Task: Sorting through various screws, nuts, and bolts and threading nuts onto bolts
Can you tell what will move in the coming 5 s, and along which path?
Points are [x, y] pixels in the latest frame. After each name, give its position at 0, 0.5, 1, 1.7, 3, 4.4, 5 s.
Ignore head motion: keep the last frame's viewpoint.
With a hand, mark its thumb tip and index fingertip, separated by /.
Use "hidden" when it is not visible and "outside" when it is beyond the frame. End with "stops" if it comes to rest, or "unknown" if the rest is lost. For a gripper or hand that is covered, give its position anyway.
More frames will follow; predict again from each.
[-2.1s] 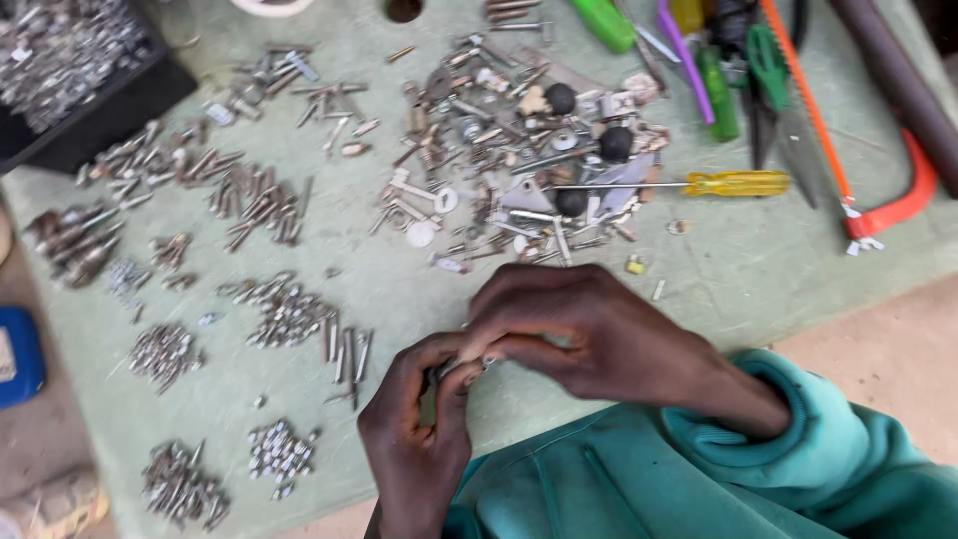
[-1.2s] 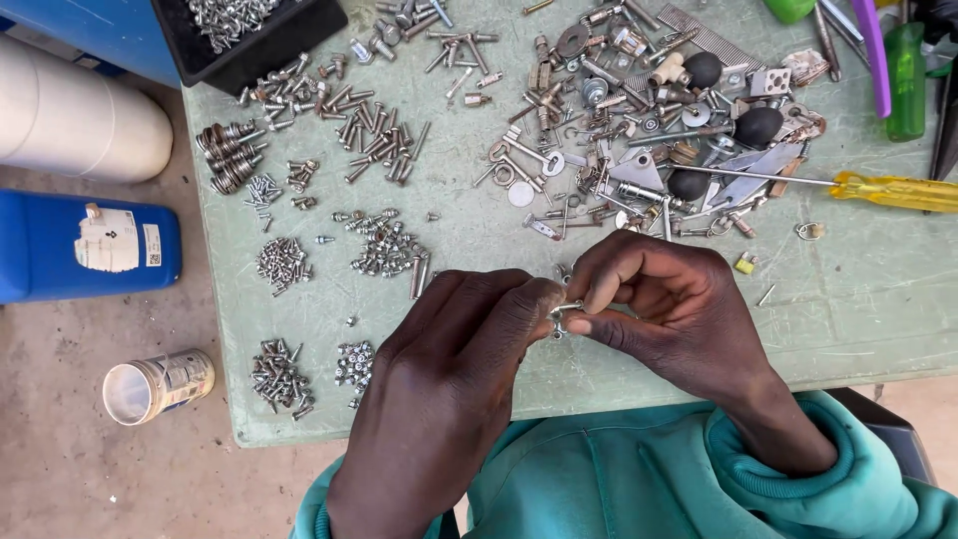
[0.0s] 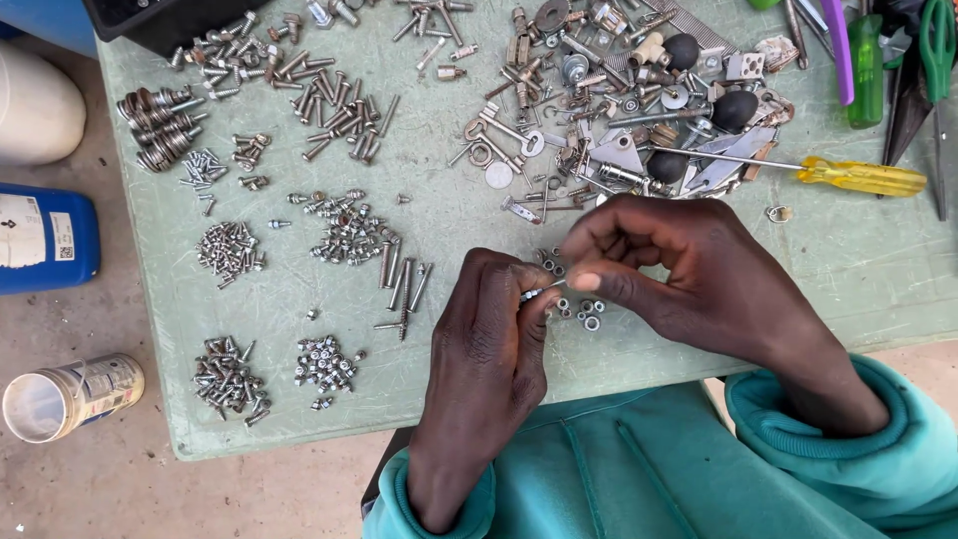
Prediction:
long bolt stacked with washers and nuts: [536, 292] [523, 300] [535, 332] [519, 340] [485, 296] [551, 307] [535, 308]
left hand: [544, 294]/[541, 287] [531, 300]/[533, 295] [550, 329]/[550, 328] [549, 335]/[554, 342] [479, 302]/[485, 293] [531, 316]/[541, 306] [526, 319]/[533, 306]
right hand: [575, 280]/[568, 259] [557, 291]/[578, 299] [570, 310]/[590, 325] [575, 334]/[561, 333] [606, 285]/[590, 255] [566, 317]/[578, 287] [540, 316]/[550, 296]

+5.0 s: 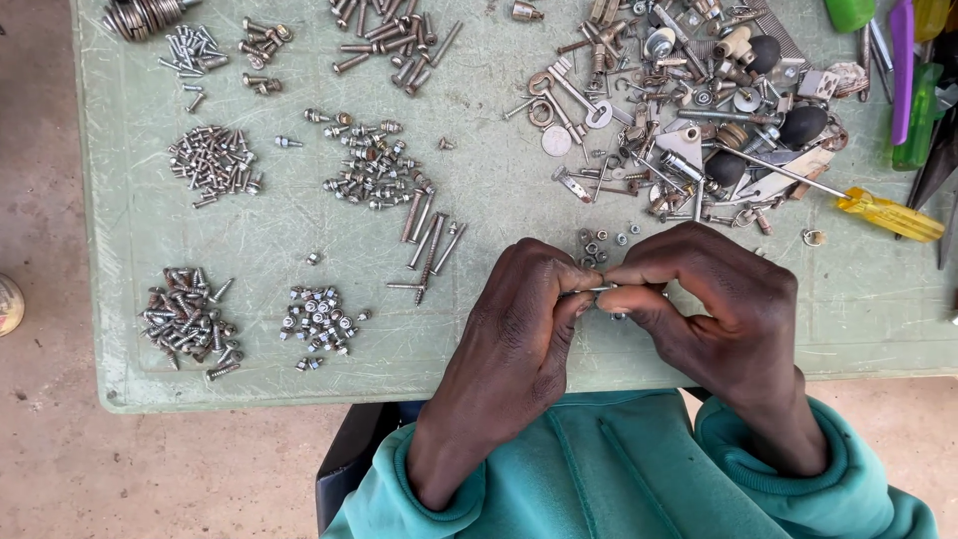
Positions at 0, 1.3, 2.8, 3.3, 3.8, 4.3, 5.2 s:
long bolt stacked with washers and nuts: [593, 289] hidden [640, 249] [592, 240] [584, 242] [579, 181] outside
left hand: [583, 300]/[590, 286] [573, 310]/[573, 297] [679, 261]/[705, 256] [617, 250]/[625, 222] [554, 268]/[538, 239] [532, 340]/[516, 298] [527, 335]/[527, 309]
right hand: [599, 298]/[610, 278] [590, 291]/[606, 307] [678, 234]/[601, 286] [657, 247]/[578, 264] [651, 251]/[646, 233] [646, 105]/[634, 115] outside

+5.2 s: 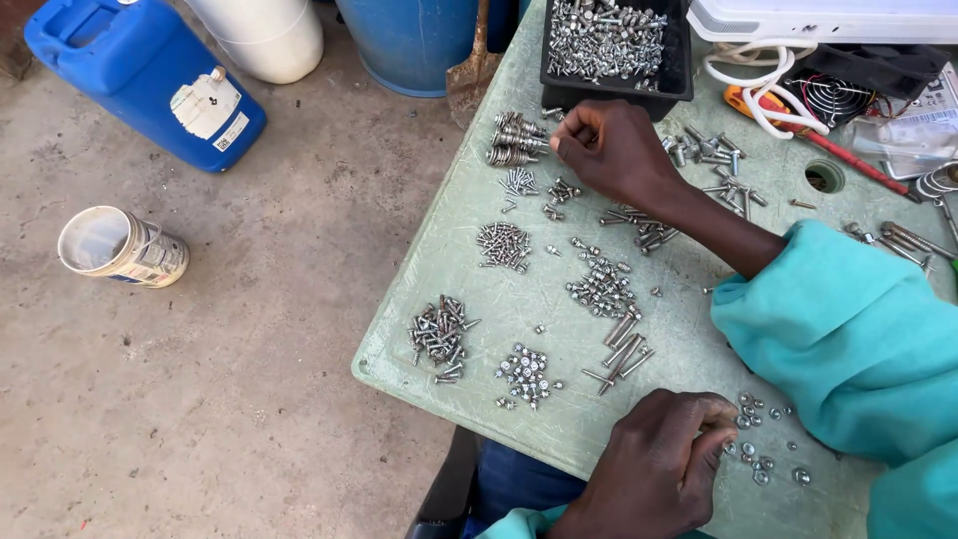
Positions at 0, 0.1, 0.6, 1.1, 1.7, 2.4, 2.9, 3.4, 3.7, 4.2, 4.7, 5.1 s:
left hand: [725, 431]/[727, 412] [723, 431]/[724, 413] [692, 413]/[701, 406] [777, 414]/[776, 395] [755, 396]/[743, 371] [732, 375]/[719, 348] [751, 383]/[749, 357] [792, 446]/[805, 426] [713, 387]/[723, 360] [738, 390]/[737, 364] [750, 387]/[754, 365] [837, 403]/[842, 363]
right hand: [555, 143]/[557, 147] [553, 146]/[559, 136] [861, 241]/[858, 233] [952, 317]/[952, 313] [934, 326]/[930, 317] outside outside unknown

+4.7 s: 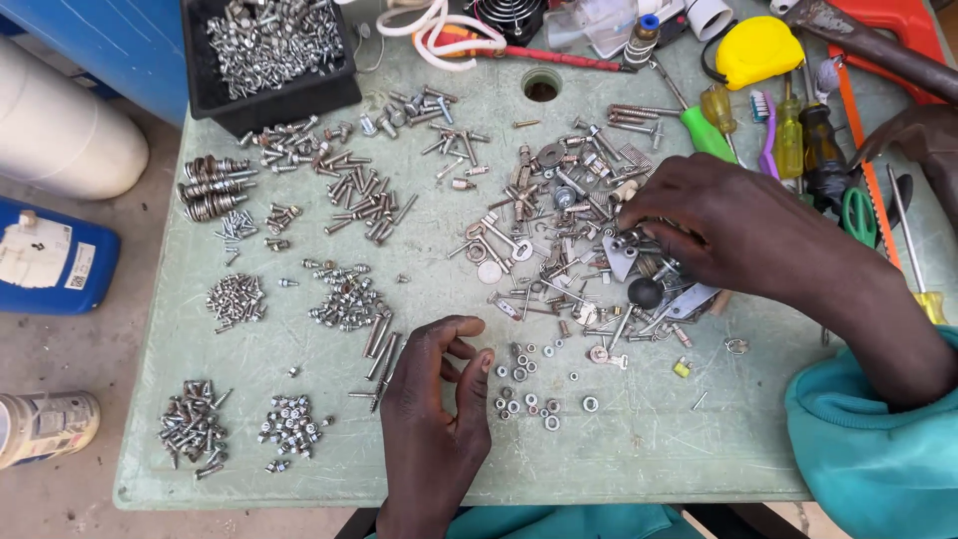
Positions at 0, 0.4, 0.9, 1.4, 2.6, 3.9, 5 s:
black ball knob: hidden hidden hidden hidden [692, 249] [662, 209] [662, 209]
left hand: [480, 354]/[480, 328] [590, 324]/[582, 280] [592, 317]/[578, 298] [594, 321]/[577, 295] [594, 322]/[581, 297] [592, 319]/[578, 292] [599, 323]/[579, 289]
right hand: [646, 230]/[623, 225] [688, 231]/[661, 253] [676, 235]/[628, 231] [697, 222]/[635, 227] [730, 228]/[683, 236] [720, 264]/[719, 258] [704, 292]/[698, 276]

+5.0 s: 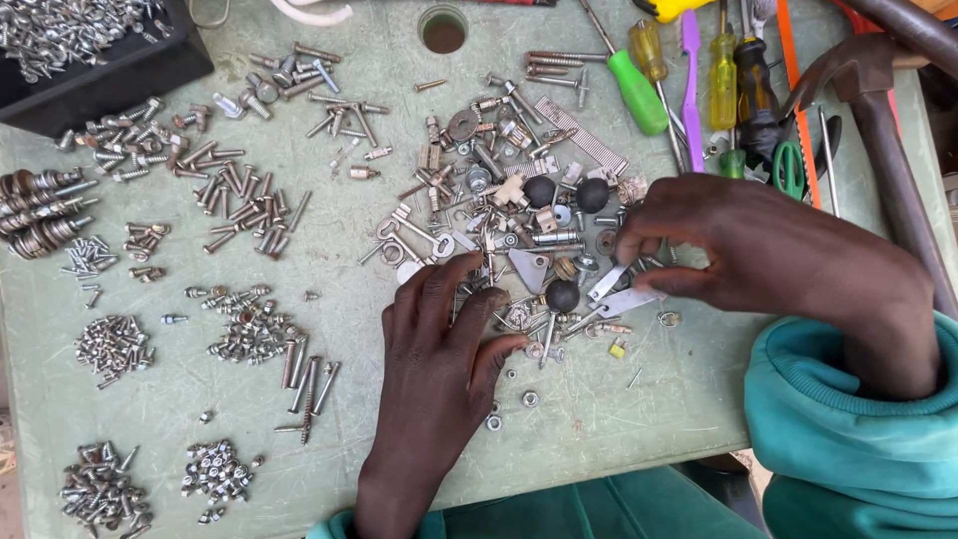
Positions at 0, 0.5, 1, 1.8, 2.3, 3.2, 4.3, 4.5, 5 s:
left hand: [527, 335]/[503, 299] [501, 321]/[490, 298] [459, 427]/[438, 385] [492, 370]/[478, 340] [449, 387]/[452, 372] [433, 415]/[435, 389] [389, 437]/[404, 419] [386, 446]/[396, 431] [390, 414]/[395, 393]
right hand: [633, 284]/[627, 265] [617, 227]/[624, 211] [567, 255]/[576, 244] [557, 331]/[556, 311] [563, 335]/[561, 309] [461, 429]/[444, 379] [488, 308]/[493, 300] [500, 303]/[500, 286] [471, 274]/[459, 281]

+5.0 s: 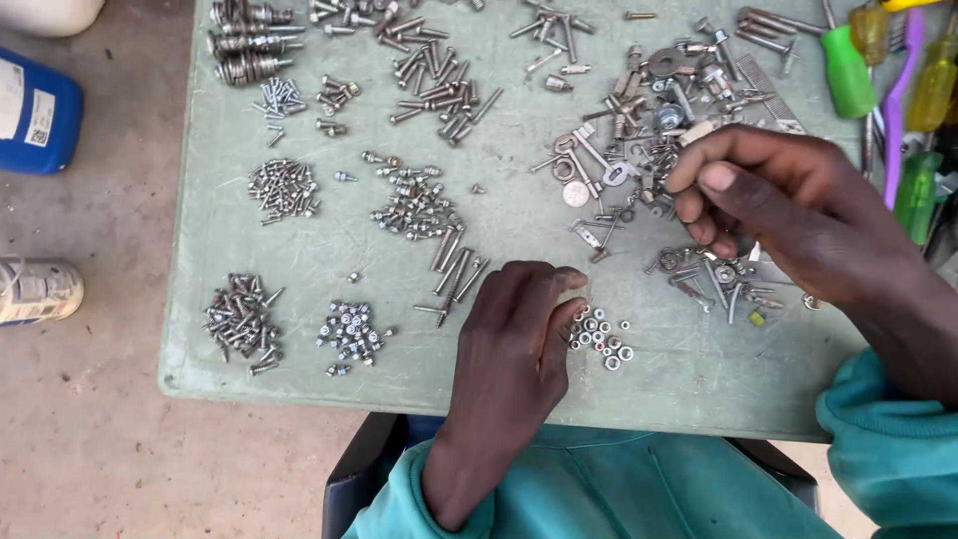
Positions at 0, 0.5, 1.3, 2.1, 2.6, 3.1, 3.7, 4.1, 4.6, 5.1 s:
bunch of thin screws: hidden hidden hidden [847, 135] [838, 154] [828, 171] [795, 191] [773, 203] [747, 219] hidden
left hand: [573, 301]/[582, 283] [570, 256]/[573, 237] [585, 251]/[616, 220] [646, 163]/[660, 155] [615, 281]/[666, 254] [664, 267]/[696, 224] [664, 281]/[680, 272] [677, 269]/[685, 258] [746, 216]/[751, 199] [644, 294]/[659, 275]
right hand: [703, 180]/[669, 192] [624, 236]/[630, 225] [781, 126]/[760, 165] [871, 84]/[814, 105] [884, 74]/[871, 144] [813, 124]/[760, 140] [797, 127]/[753, 162] [799, 130]/[758, 167] [746, 159]/[707, 221] [758, 161]/[713, 197]

